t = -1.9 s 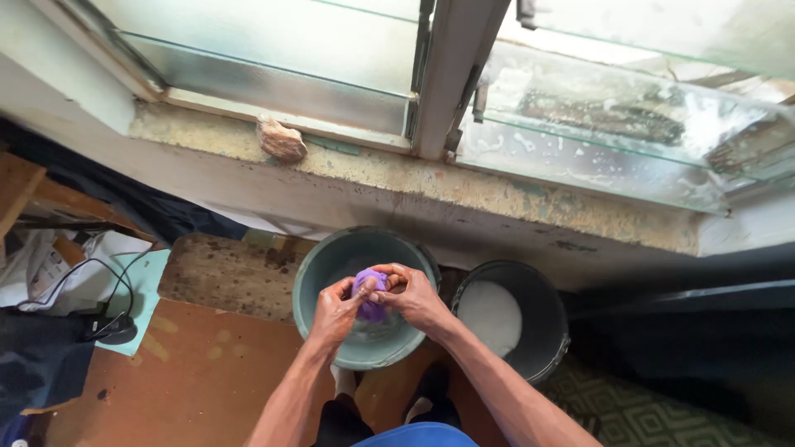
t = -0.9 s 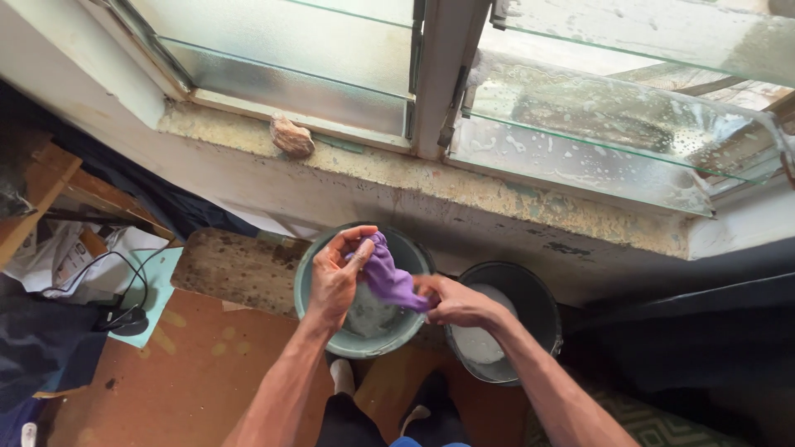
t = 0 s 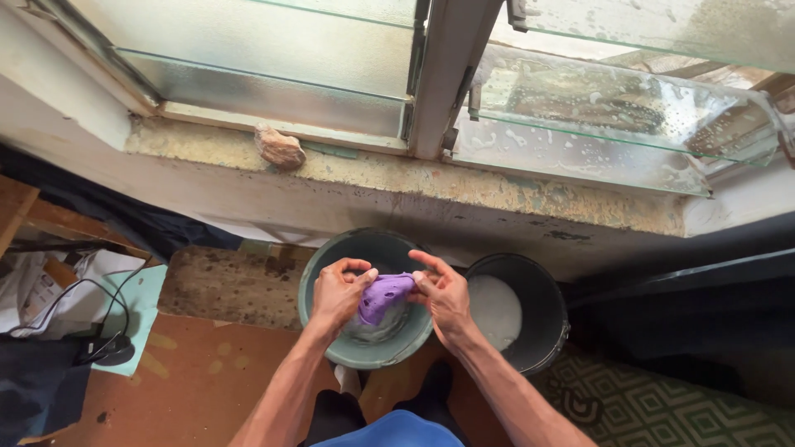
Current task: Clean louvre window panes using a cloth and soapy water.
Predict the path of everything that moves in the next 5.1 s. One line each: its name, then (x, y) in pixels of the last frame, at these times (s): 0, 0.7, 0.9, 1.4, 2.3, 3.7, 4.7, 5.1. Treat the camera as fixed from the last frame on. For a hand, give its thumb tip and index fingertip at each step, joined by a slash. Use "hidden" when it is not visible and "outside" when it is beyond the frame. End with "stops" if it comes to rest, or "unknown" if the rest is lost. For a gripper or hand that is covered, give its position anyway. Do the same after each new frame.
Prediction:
purple cloth: (384, 296) (412, 287) (400, 281) (415, 282) (424, 294) (411, 310) (416, 306) (383, 304)
left hand: (375, 275)/(367, 269) (408, 279)/(419, 251) (375, 271)/(375, 242) (375, 291)/(396, 266) (421, 280)/(425, 280) (385, 270)/(397, 282) (406, 288)/(404, 289) (386, 279)/(379, 280)
right hand: (410, 278)/(406, 258) (421, 283)/(404, 289) (444, 268)/(434, 270) (438, 303)/(430, 269) (446, 308)/(435, 294) (417, 305)/(397, 287) (420, 292)/(416, 315) (384, 305)/(390, 301)

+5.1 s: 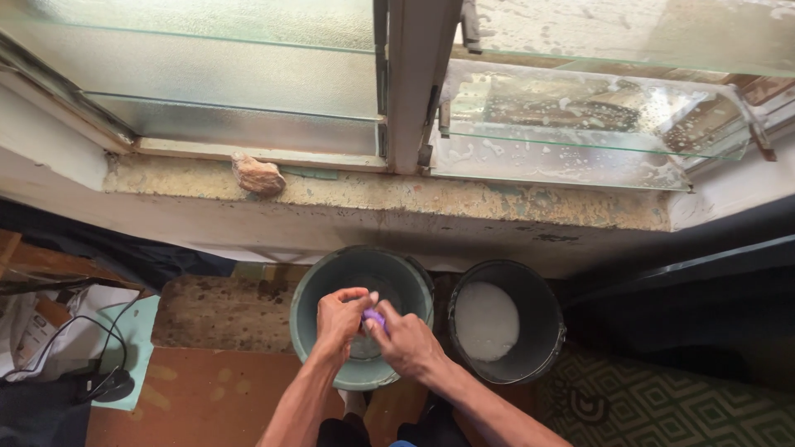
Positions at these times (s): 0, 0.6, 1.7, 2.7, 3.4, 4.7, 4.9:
purple cloth: (373, 319) (385, 314) (561, 341) (648, 310) (347, 259) (335, 280) (376, 287)
black bucket: (504, 322) (504, 322) (526, 325) (548, 305) (233, 282) (222, 310) (222, 310)
left hand: (374, 293)/(368, 294) (375, 304)/(384, 297) (487, 322)/(472, 308) (463, 275)/(465, 289) (143, 312)/(130, 311) (206, 310)/(162, 299) (267, 281)/(273, 276)
right hand: (372, 321)/(379, 315) (382, 301)/(395, 325) (572, 329)/(566, 320) (621, 266)/(616, 279) (309, 235)/(320, 238) (343, 280)/(323, 271) (370, 262)/(365, 259)

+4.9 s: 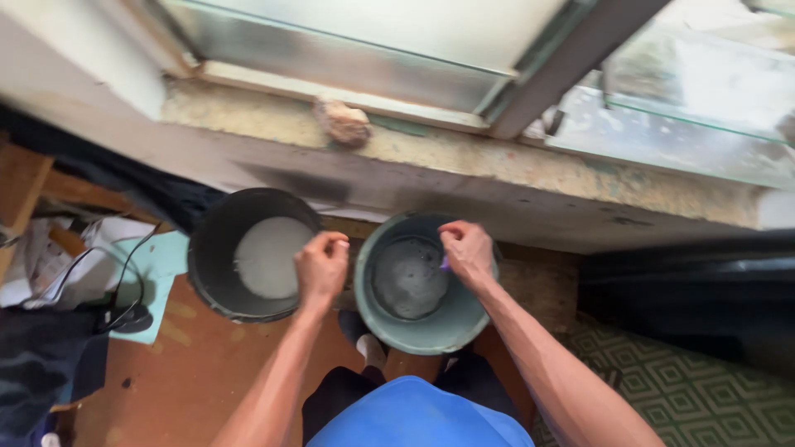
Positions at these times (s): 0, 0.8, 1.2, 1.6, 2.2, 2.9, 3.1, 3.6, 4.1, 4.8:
purple cloth: (445, 263) (614, 347) (663, 386) (646, 369) (682, 276) (731, 310) (730, 293) (736, 274) (769, 286) (773, 288)
grey-green bucket: (425, 283) (542, 313) (595, 341) (603, 339) outside stops
left hand: (335, 238)/(339, 234) (493, 289)/(472, 282) (537, 314)/(515, 295) (542, 304)/(525, 283) (687, 248)/(676, 252) (778, 250)/(761, 246) (794, 256)/(779, 253) (746, 260)/(727, 248) (794, 258)/(771, 242) (792, 257)/(750, 243)
right hand: (444, 237)/(435, 232) (603, 320)/(607, 326) (656, 364)/(655, 363) (647, 338)/(650, 332) (685, 280)/(666, 267) (773, 279)/(739, 281) (724, 289)/(701, 285) (779, 272)/(759, 261) outside/(781, 239) outside

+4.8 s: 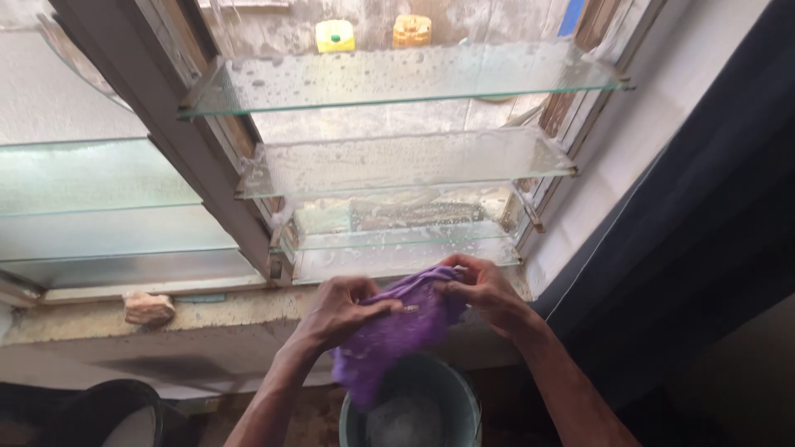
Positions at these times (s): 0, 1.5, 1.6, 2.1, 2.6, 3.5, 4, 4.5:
purple cloth: (397, 329) (469, 254) (468, 254) (456, 256) (419, 296) (448, 290) (482, 243) (484, 220)
left hand: (395, 301)/(375, 299) (359, 238)/(366, 239) (359, 238)/(364, 233) (369, 232)/(378, 234) (409, 291)/(405, 291) (408, 275)/(406, 274) (319, 273)/(331, 284) (323, 273)/(334, 281)
right hand: (436, 288)/(433, 279) (475, 242)/(459, 232) (474, 239)/(460, 229) (467, 234)/(448, 234) (438, 292)/(428, 286) (462, 285)/(452, 276) (463, 256)/(476, 244) (448, 237)/(472, 218)

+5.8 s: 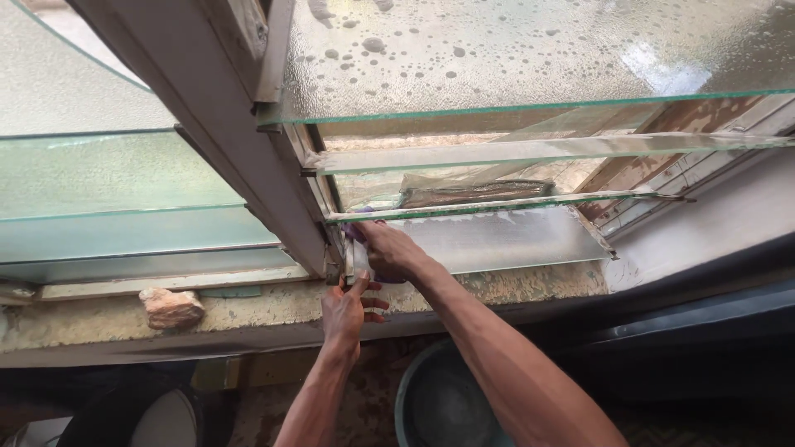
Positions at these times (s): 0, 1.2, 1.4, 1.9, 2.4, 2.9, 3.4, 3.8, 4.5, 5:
purple cloth: (360, 231) (477, 320) (513, 315) (538, 260) (539, 262) (539, 280) (509, 317) (474, 385) (445, 389) (471, 391)
left hand: (364, 270)/(369, 273) (459, 294)/(467, 300) (452, 287)/(462, 304) (373, 264)/(376, 269) (380, 265)/(389, 266) (392, 258)/(397, 264) (477, 298)/(481, 300) (461, 365)/(445, 382) (446, 387)/(439, 384) (459, 379)/(464, 388)
right hand: (365, 243)/(359, 231) (517, 295)/(491, 303) (553, 289)/(507, 288) (567, 240)/(553, 234) (572, 237)/(555, 235) (587, 267)/(549, 253) (548, 316)/(517, 286) (503, 364)/(499, 363) (446, 399)/(442, 382) (481, 384)/(475, 378)

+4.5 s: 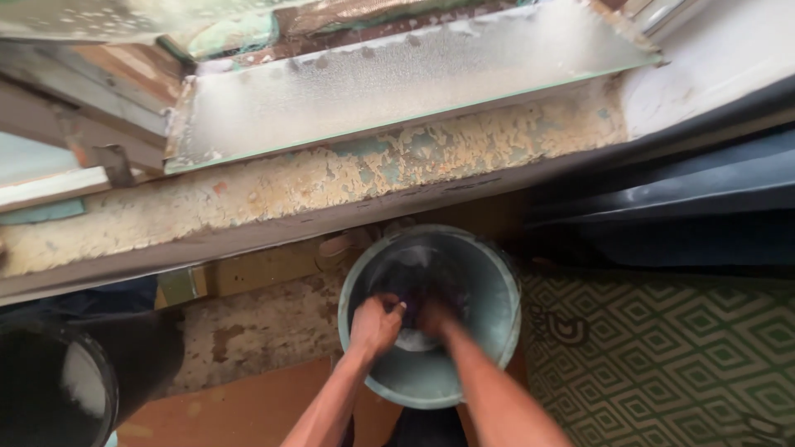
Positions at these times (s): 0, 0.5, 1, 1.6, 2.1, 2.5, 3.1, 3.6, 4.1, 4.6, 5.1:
purple cloth: (410, 304) (436, 305) (421, 327) (424, 326) (415, 311) (413, 298) (431, 335) (438, 346) (443, 307) (419, 354) (461, 334)
left hand: (403, 306)/(397, 303) (420, 294)/(429, 302) (411, 297)/(411, 296) (397, 277)/(414, 281) (387, 287)/(410, 299) (386, 299)/(395, 303) (417, 328)/(406, 321) (432, 333)/(419, 327) (310, 289)/(330, 290) (329, 263)/(344, 270) (433, 308)/(454, 315)
right hand: (416, 311)/(412, 295) (446, 297)/(440, 290) (417, 315)/(413, 316) (433, 313)/(414, 307) (405, 298)/(393, 296) (419, 278)/(417, 302) (446, 339)/(424, 299) (441, 339)/(427, 315) (510, 279)/(503, 274) (491, 316)/(472, 341) (454, 327)/(442, 305)

